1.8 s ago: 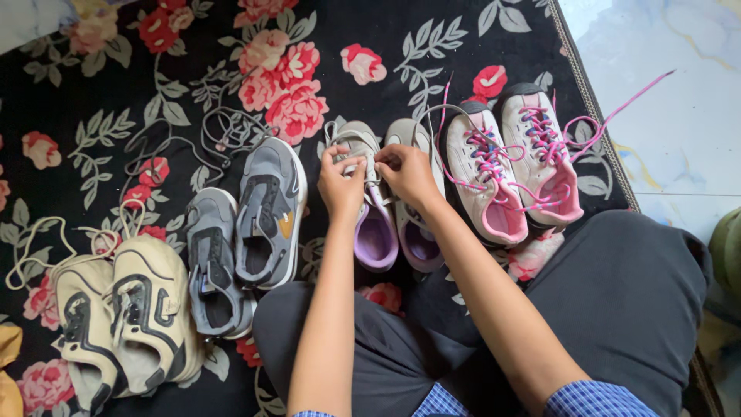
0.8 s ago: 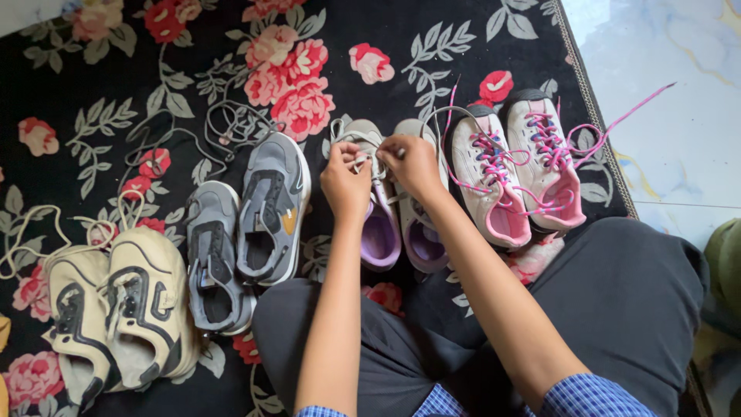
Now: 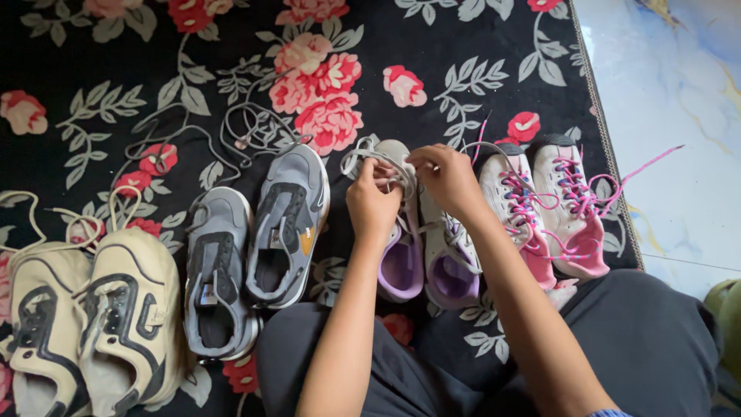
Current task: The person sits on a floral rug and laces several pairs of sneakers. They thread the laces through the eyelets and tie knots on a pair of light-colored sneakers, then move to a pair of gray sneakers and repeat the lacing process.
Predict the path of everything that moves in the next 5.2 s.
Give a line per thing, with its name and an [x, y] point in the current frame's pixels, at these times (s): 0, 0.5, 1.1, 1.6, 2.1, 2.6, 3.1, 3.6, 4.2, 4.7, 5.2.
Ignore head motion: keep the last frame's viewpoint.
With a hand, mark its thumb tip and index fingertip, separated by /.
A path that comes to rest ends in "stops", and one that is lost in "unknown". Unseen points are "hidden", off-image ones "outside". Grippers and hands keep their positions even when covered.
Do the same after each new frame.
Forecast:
light gray shoelace: [380, 159] [378, 156] [394, 171] [398, 169] [404, 171] [408, 170] [410, 166] [384, 168] [378, 176] [382, 180] [381, 165]
left hand: [398, 180]/[388, 169] [397, 182]/[386, 170] [393, 180]/[384, 168] [407, 179]/[396, 171] [406, 182]/[391, 149] [395, 186]/[367, 134] [397, 183]/[372, 148] [393, 183]/[365, 179] [375, 177]/[369, 179] [372, 182]/[369, 183] [377, 164]/[375, 147]
right hand: [422, 174]/[407, 161] [412, 173]/[412, 171] [429, 174]/[432, 162] [437, 135]/[437, 132] [411, 179]/[417, 174] [418, 152]/[435, 137] [426, 150]/[428, 164] [406, 165]/[392, 154] [390, 189]/[381, 178] [386, 190]/[384, 180] [386, 161]/[383, 158]

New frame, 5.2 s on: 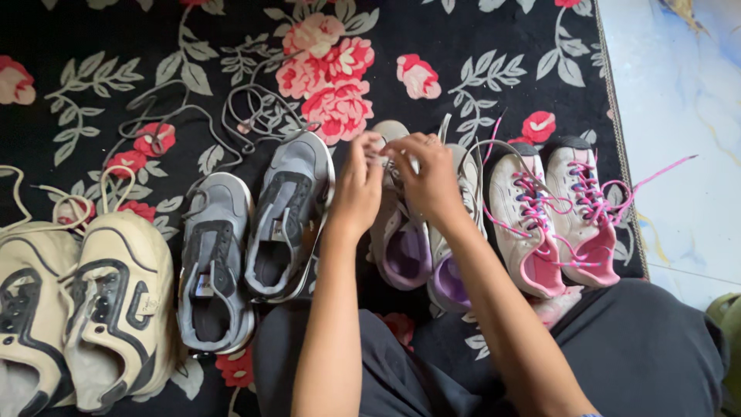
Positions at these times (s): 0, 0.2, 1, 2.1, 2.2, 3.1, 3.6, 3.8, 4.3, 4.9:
light gray shoelace: [383, 155] [401, 165] [421, 121] [405, 145] [406, 145] [396, 175] [403, 172] [405, 172] stops
left hand: [379, 154]/[377, 136] [391, 175]/[385, 165] [391, 176]/[395, 159] [398, 144]/[400, 138] [394, 145]/[391, 147] [398, 175]/[392, 175] [402, 174]/[397, 174] [398, 176]/[395, 178] [406, 176]/[399, 168] [402, 178]/[377, 142]
right hand: [389, 152]/[386, 148] [440, 120]/[426, 120] [447, 126]/[432, 124] [411, 146]/[415, 136] [416, 148]/[417, 139] [419, 170]/[420, 165] [420, 169]/[415, 170] [417, 170]/[414, 169] [428, 158]/[427, 160] [426, 158]/[427, 164]

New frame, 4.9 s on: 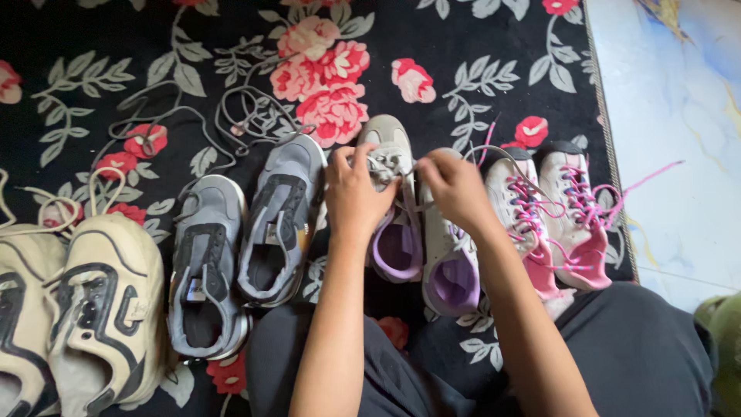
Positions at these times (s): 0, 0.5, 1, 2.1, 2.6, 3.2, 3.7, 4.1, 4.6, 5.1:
light gray shoelace: [405, 173] [417, 162] [422, 154] [398, 149] [397, 166] stops
left hand: [397, 180]/[372, 144] [390, 165]/[388, 149] [385, 180]/[379, 156] [383, 187]/[368, 173] [378, 196]/[375, 187] [375, 198]/[373, 187] [377, 201]/[375, 190] stops
right hand: [421, 160]/[422, 167] [419, 171]/[425, 142] [434, 148]/[440, 149] [392, 188]/[388, 178] [398, 195]/[397, 185] [394, 195]/[394, 186] [401, 198]/[398, 188] [397, 194]/[397, 189] [395, 201]/[393, 192] [400, 199]/[398, 189]

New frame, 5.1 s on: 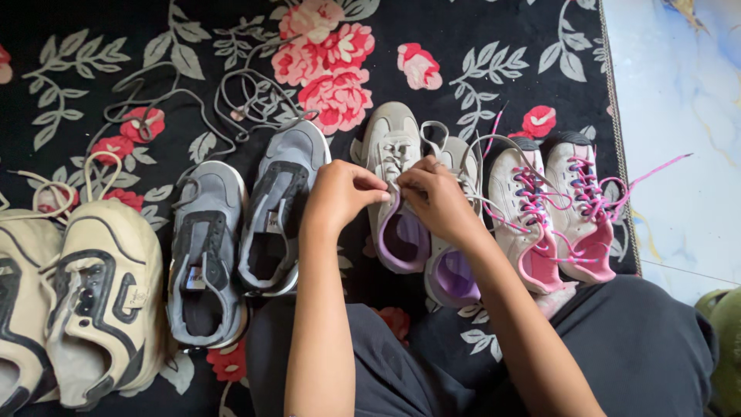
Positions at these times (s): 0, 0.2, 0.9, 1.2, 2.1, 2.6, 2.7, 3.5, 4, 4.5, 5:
white sneaker with purple lining: [397, 188] [398, 189] [397, 191] [399, 201] [395, 212] [370, 194] [372, 193] [425, 236] [401, 199] [395, 189] [393, 186]
light gray shoelace: [402, 166] [403, 166] [398, 162] [396, 168] [429, 184] [466, 171] [460, 178] [407, 161] [403, 186] [406, 171] [407, 169]
left hand: [385, 198]/[380, 186] [386, 200]/[382, 187] [381, 177]/[377, 175] [392, 191]/[383, 169] [396, 180]/[389, 186] [354, 206]/[341, 168] [353, 208]/[346, 176] [414, 138]/[412, 142] [404, 195]/[403, 187] [405, 180]/[401, 181] [411, 181]/[405, 182]
right hand: [404, 195]/[403, 185] [402, 196]/[402, 188] [402, 188]/[401, 174] [394, 189]/[395, 179] [459, 161]/[464, 144] [540, 134]/[536, 123] [571, 132]/[561, 121] [429, 157]/[430, 132] [409, 193]/[413, 185] [425, 183]/[418, 178] [419, 181]/[413, 179]

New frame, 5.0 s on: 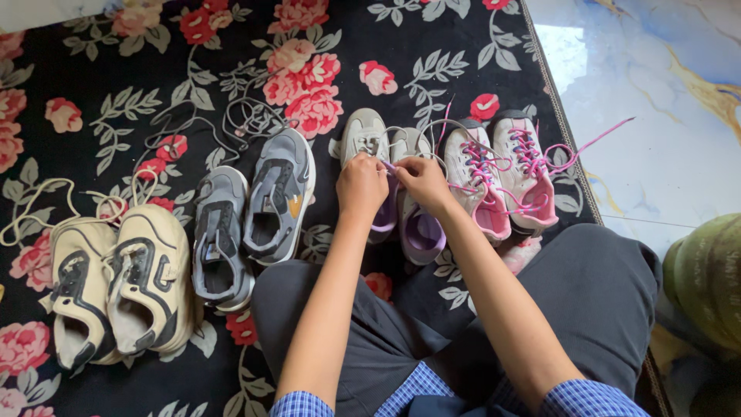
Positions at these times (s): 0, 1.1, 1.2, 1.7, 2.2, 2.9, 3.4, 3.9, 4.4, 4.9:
white sneaker with purple lining: [372, 176] [368, 176] [368, 179] [370, 175] [368, 175] [371, 175] [371, 173] [372, 174] [377, 180] [381, 189]
light gray shoelace: [386, 162] [431, 133] [470, 122] [366, 168] [363, 169] [364, 160] [361, 157] [371, 170] stops
gray and black sneaker: [279, 196] [279, 196] [279, 196] [279, 196] [279, 196] [279, 196] [279, 196] [275, 209] [288, 198] [289, 224]
left hand: [385, 169]/[380, 171] [371, 185]/[337, 157] [367, 183]/[341, 163] [359, 185]/[357, 177] [355, 181]/[354, 179] [355, 169]/[349, 169] [356, 197]/[349, 174] [320, 198]/[315, 191] [296, 216]/[298, 211] [318, 251]/[300, 240]
right hand: [397, 172]/[394, 171] [554, 47]/[540, 53] [645, 12]/[627, 19] [373, 172]/[374, 163] [365, 184]/[369, 184] [368, 180]/[366, 171] [374, 84]/[368, 79] [377, 215]/[383, 208] [379, 218]/[379, 209] [392, 228]/[381, 214]

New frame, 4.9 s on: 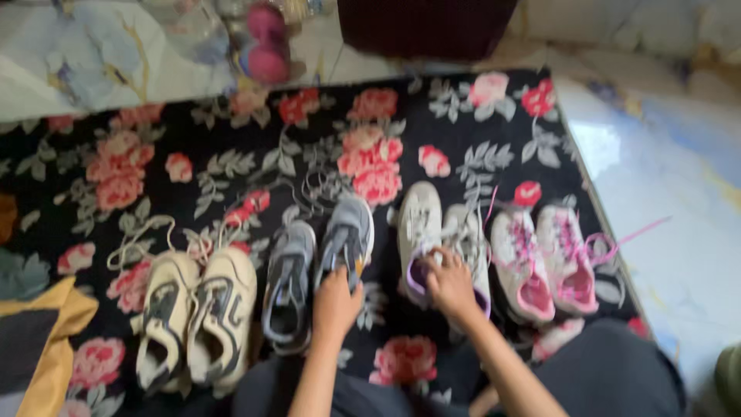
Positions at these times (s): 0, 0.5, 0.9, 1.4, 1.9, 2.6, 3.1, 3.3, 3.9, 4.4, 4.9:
gray and black sneaker: [345, 249] [338, 236] [330, 243] [352, 252] [354, 251] [342, 240] [335, 238] [322, 235] stops
dark gray shoelace: [323, 188] [323, 188] [323, 188] [323, 188] [323, 188] [323, 188] [330, 170] [325, 163] [381, 172] [347, 186] [358, 189]
left hand: [361, 280]/[348, 268] [353, 268]/[344, 265] [351, 261]/[343, 257] [346, 252]/[339, 235] [332, 250]/[336, 233] [334, 233]/[327, 226] [331, 229]/[326, 225] [327, 218]/[320, 206] [303, 217]/[308, 223] [311, 216]/[312, 215] [319, 219]/[320, 218]
right hand: [428, 273]/[420, 261] [427, 265]/[419, 257] [417, 264]/[409, 256] [357, 262]/[372, 244] [375, 252]/[366, 238] [372, 191]/[364, 187] [365, 163]/[368, 162] [359, 160]/[361, 162] [445, 112]/[447, 114] [342, 208]/[343, 202] [362, 230]/[346, 187]

